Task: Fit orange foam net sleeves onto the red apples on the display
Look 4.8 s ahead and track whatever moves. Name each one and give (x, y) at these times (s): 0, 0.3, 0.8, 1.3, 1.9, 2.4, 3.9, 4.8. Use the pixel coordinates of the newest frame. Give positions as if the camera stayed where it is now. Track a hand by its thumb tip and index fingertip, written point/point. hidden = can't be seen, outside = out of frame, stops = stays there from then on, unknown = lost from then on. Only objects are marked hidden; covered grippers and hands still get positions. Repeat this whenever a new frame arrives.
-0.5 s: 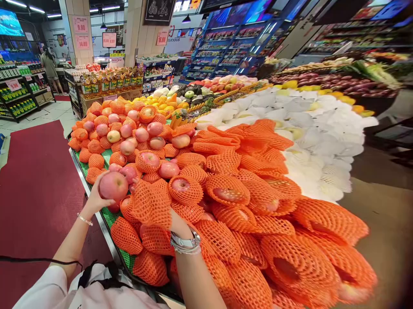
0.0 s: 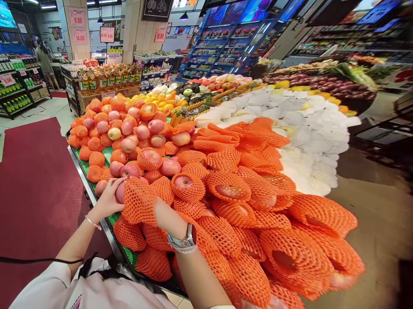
orange foam net sleeve: (139, 203) (140, 200) (141, 196) (138, 199) (144, 220) (136, 218) (122, 197) (155, 205)
red apple: (125, 192) (125, 189) (136, 193) (135, 196) (140, 216) (134, 216) (122, 197) (155, 205)
left hand: (126, 203)/(127, 178) (129, 198)/(123, 176) (132, 186)/(128, 188) (125, 185)/(119, 189) (134, 201)/(136, 201) (131, 197)/(127, 198) (113, 190)/(114, 186) (152, 213)/(147, 188)

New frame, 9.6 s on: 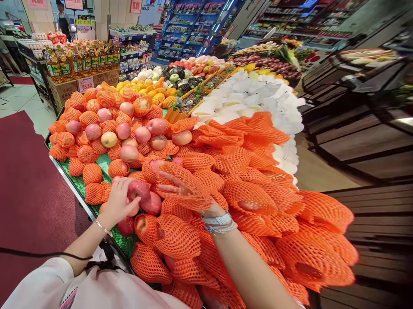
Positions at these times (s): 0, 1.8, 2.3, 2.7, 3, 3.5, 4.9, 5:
orange foam net sleeve: (186, 187) (145, 189) (136, 185) (128, 181) (125, 179) (124, 183) (103, 157) (104, 159)
red apple: (138, 191) (132, 186) (130, 184) (128, 181) (125, 179) (123, 183) (103, 157) (103, 159)
left hand: (140, 199)/(139, 181) (133, 187)/(124, 180) (120, 177)/(118, 181) (116, 176)/(113, 178) (112, 175)/(108, 178) (116, 184)/(104, 171) (105, 168)/(106, 150) (105, 168)/(105, 150)

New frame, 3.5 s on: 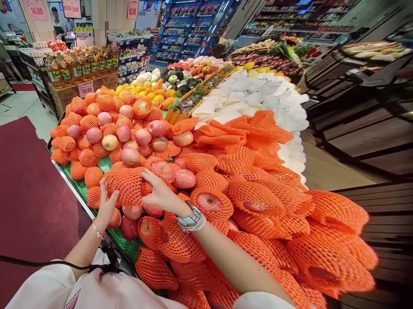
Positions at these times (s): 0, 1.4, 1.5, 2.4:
orange foam net sleeve: (125, 186) (105, 160) (105, 162) (101, 162)
red apple: (125, 186) (105, 160) (105, 162) (101, 162)
left hand: (117, 188)/(106, 175) (107, 171)/(107, 153) (107, 171)/(106, 154) (95, 177)/(88, 167)
right hand: (142, 195)/(135, 183) (224, 153)/(217, 149) (254, 152)/(246, 148) (252, 154)/(254, 155)

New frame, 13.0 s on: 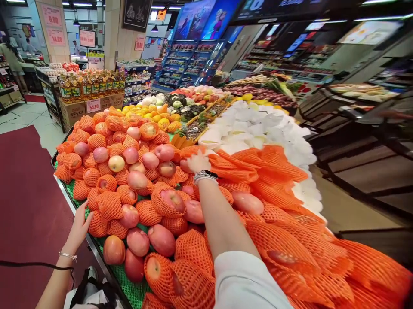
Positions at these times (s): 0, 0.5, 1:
orange foam net sleeve: (190, 153) (170, 186) (125, 238)
left hand: (91, 212)/(90, 201) (94, 215)/(95, 205) (120, 243)/(117, 230)
right hand: (185, 159)/(186, 158) (184, 172)/(175, 168) (144, 232)/(140, 241)

